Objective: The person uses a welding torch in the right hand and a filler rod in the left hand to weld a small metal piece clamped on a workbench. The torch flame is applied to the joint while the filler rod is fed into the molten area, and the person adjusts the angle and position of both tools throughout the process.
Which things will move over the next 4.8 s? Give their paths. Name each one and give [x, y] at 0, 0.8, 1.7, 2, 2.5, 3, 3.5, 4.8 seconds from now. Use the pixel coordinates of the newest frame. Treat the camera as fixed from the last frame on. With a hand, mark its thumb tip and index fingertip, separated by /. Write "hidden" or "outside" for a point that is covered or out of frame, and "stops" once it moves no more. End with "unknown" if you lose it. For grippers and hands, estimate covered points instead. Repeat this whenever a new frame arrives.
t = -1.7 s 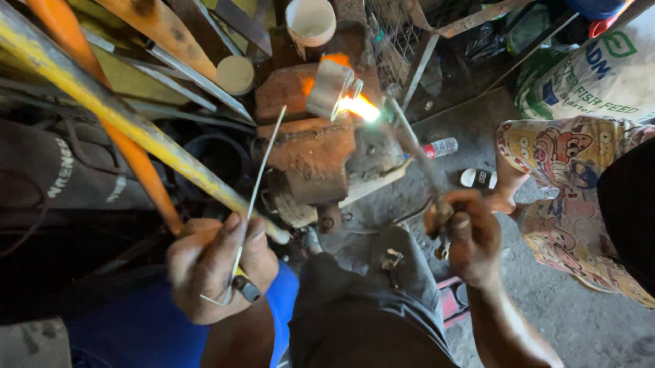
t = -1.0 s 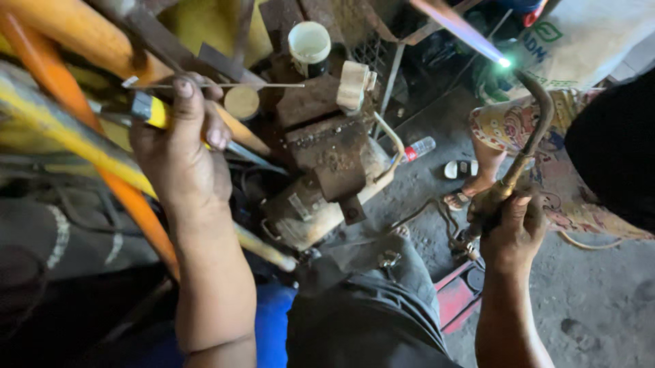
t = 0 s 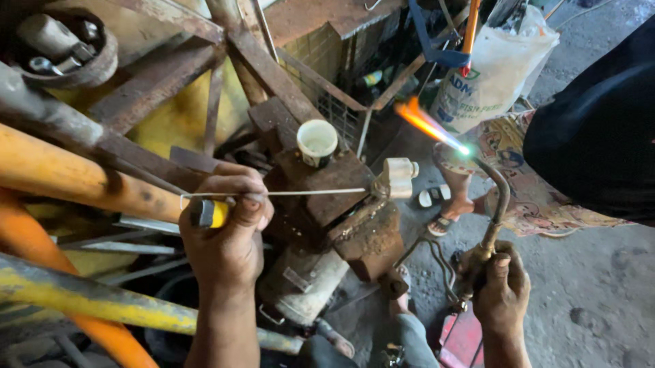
gas welding torch: [491, 233] [494, 239] [456, 259] [459, 253] [452, 258] [432, 257] stops
thin metal filler rod: [274, 193] [319, 204] [187, 248] [201, 239] [207, 242] [291, 287] [336, 267] [357, 272]
yellow lighter with black top: [209, 213] [269, 229] [153, 293] [176, 267] [183, 272] [259, 358] [325, 319] [354, 337]
left hand: [254, 201]/[255, 193] [317, 202]/[308, 203] [177, 256]/[171, 256] [196, 240]/[196, 243] [206, 245]/[204, 246] [287, 301]/[276, 301] [342, 261]/[333, 260] [360, 271]/[356, 273]
right hand: [506, 256]/[481, 252] [510, 261]/[486, 256] [473, 277]/[450, 267] [476, 275]/[455, 270] [468, 279]/[447, 270] [452, 272]/[427, 264] stops

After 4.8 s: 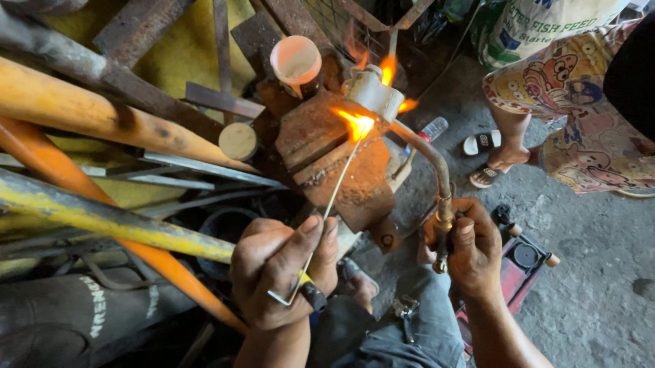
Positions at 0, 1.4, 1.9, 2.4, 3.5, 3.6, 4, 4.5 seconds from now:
gas welding torch: [444, 208] [443, 205] [440, 205] [442, 209] [450, 244] [466, 242] [456, 246] [447, 243]
thin metal filler rod: [325, 218] [339, 212] [330, 215] [277, 218] [199, 175] [223, 182] [280, 172] [290, 182]
yellow lighter with black top: [310, 291] [333, 282] [323, 288] [250, 294] [142, 224] [164, 230] [250, 215] [260, 238]
left hand: [334, 218]/[317, 219] [349, 209]/[335, 210] [344, 215]/[324, 215] [273, 238]/[256, 234] [185, 186]/[183, 191] [217, 193]/[201, 192] [305, 167]/[274, 155] [316, 186]/[278, 173]
right hand: [467, 225]/[441, 215] [467, 223]/[442, 212] [465, 222]/[441, 211] [465, 226]/[440, 214] [458, 280]/[454, 264] [468, 272]/[464, 259] [453, 282]/[454, 260] [446, 279]/[447, 258]

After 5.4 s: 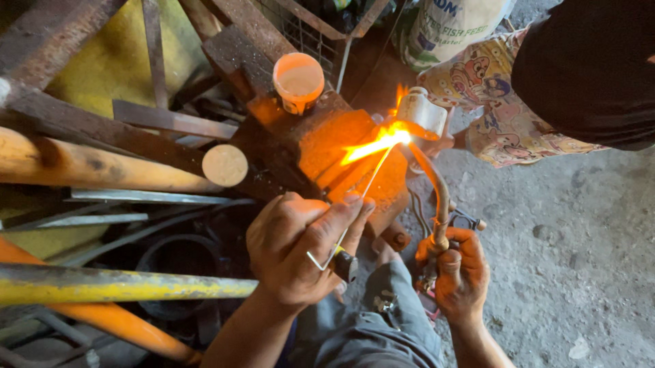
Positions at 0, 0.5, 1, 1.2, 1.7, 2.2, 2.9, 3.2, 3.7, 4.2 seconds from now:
gas welding torch: [440, 227] [439, 228] [404, 245] [442, 213] [504, 192] [505, 188] [490, 223] [455, 229] [452, 223] [449, 222]
thin metal filler rod: [358, 204] [229, 204] [171, 230] [154, 238] hidden hidden [164, 176] [248, 171] [332, 189] [358, 203]
yellow lighter with black top: [343, 264] [194, 270] [83, 277] [83, 317] [140, 237] [152, 248] [92, 222] [144, 227] [296, 253] [309, 315]
left hand: [370, 206]/[355, 198] [229, 212]/[214, 194] [123, 235]/[62, 237] [102, 271]/[98, 263] [150, 198]/[148, 203] [163, 213]/[158, 219] [130, 193]/[134, 199] [187, 185]/[176, 199] [326, 208]/[297, 206] [330, 246]/[306, 254]
right hand: [449, 258]/[438, 241] [450, 257]/[438, 240] [431, 270]/[420, 253] [459, 234]/[446, 224] [524, 211]/[502, 205] [527, 213]/[505, 204] [504, 245]/[487, 234] [469, 257]/[458, 239] [467, 253]/[452, 234] [465, 251]/[451, 234]

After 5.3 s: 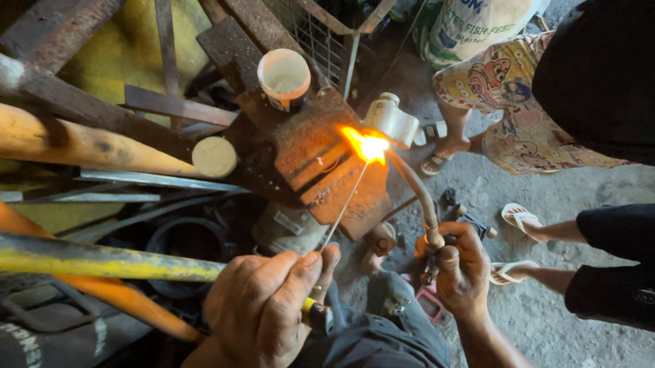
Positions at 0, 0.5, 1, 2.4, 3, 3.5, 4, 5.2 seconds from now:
gas welding torch: [432, 230] [434, 226] [436, 226] [431, 227] [435, 231] [493, 189] [487, 163] [446, 170]
thin metal filler rod: [341, 215] [342, 216] [345, 215] [317, 214] [301, 219] [176, 201] [182, 200] [315, 248]
yellow lighter with black top: [316, 314] [323, 312] [325, 309] [290, 323] [273, 325] [141, 278] [155, 237] outside
left hand: [337, 244]/[313, 257] [339, 243]/[315, 254] [341, 242]/[318, 253] [309, 259]/[284, 266] [293, 249]/[267, 265] [160, 235]/[159, 252] [174, 213]/[166, 224] [318, 300]/[307, 330]
right hand: [449, 255]/[435, 237] [449, 249]/[434, 231] [451, 250]/[436, 231] [446, 251]/[433, 232] [447, 258]/[435, 236] [502, 216]/[479, 207] [499, 187]/[477, 180] [462, 187]/[444, 178]

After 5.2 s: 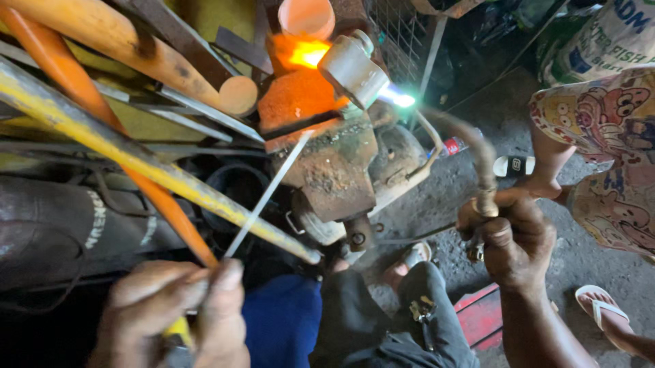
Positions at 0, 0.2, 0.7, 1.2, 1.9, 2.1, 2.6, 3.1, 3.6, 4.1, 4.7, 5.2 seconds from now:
gas welding torch: [486, 196] [479, 185] [473, 177] [463, 178] [463, 178] [462, 178] [459, 179] [467, 191] [455, 236] [445, 263] [519, 253] [566, 239]
thin metal filler rod: [258, 208] [298, 203] [319, 191] [318, 199] [327, 192] [325, 192] [317, 194] [297, 204] [235, 187] [141, 157] [132, 106] [172, 118]
yellow lighter with black top: [178, 340] [243, 337] [290, 325] [293, 342] [318, 308] [316, 307] [303, 328] [276, 342] [183, 328] [76, 234] [60, 177] [98, 180]
left hand: [236, 263]/[200, 283] [289, 251]/[252, 266] [319, 229]/[285, 247] [323, 240]/[287, 264] [335, 219]/[308, 236] [335, 222]/[307, 235] [328, 231]/[292, 256] [306, 242]/[270, 260] [229, 244]/[184, 250] [115, 212]/[92, 216] [89, 153]/[73, 158] [123, 160]/[124, 149]
right hand: [496, 223]/[483, 208] [494, 216]/[477, 200] [492, 206]/[475, 192] [480, 204]/[465, 190] [480, 205]/[465, 191] [478, 203]/[465, 191] [476, 205]/[462, 191] [481, 220]/[469, 204] [462, 264]/[458, 251] [445, 295]/[447, 277] [497, 285]/[486, 266] [542, 269]/[521, 255]

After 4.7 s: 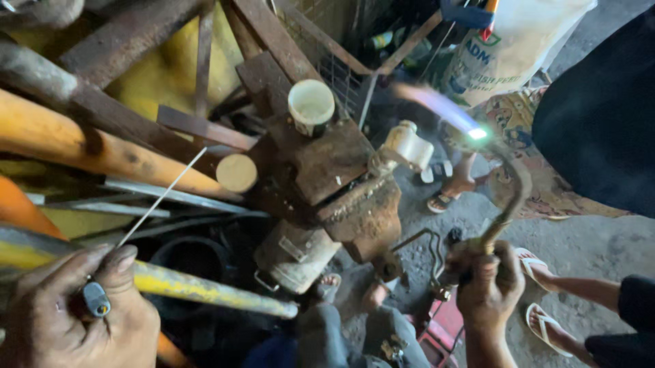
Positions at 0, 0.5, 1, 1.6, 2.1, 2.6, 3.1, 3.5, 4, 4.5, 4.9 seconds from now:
gas welding torch: [491, 235] [514, 217] [506, 220] [512, 232] [518, 236] [514, 232] [512, 277] [508, 289] [499, 302] [472, 317] [441, 298]
thin metal filler rod: [154, 206] [158, 206] [183, 216] [368, 236] [374, 229] [364, 224] [181, 173] [176, 178] [185, 179] [197, 184] [188, 169]
yellow lighter with black top: [95, 298] [90, 294] hidden hidden [344, 328] [330, 340] [121, 191] [121, 186] [132, 179] [139, 183] [114, 178]
left hand: [120, 264]/[104, 274] [114, 264]/[112, 252] [137, 263]/[121, 252] [350, 268]/[327, 282] [363, 260]/[344, 265] [352, 283]/[326, 281] [155, 183]/[152, 188] [153, 180]/[150, 186] [163, 177]/[162, 184] [169, 184]/[160, 186] [165, 170]/[152, 173]
right hand: [489, 262]/[471, 252] [511, 240]/[489, 237] [497, 250]/[480, 239] [505, 259]/[488, 250] [514, 264]/[493, 252] [513, 258]/[493, 254] [514, 307]/[498, 298] [512, 307]/[496, 306] [495, 329]/[484, 325] [464, 338]/[461, 329] [427, 319]/[435, 308]

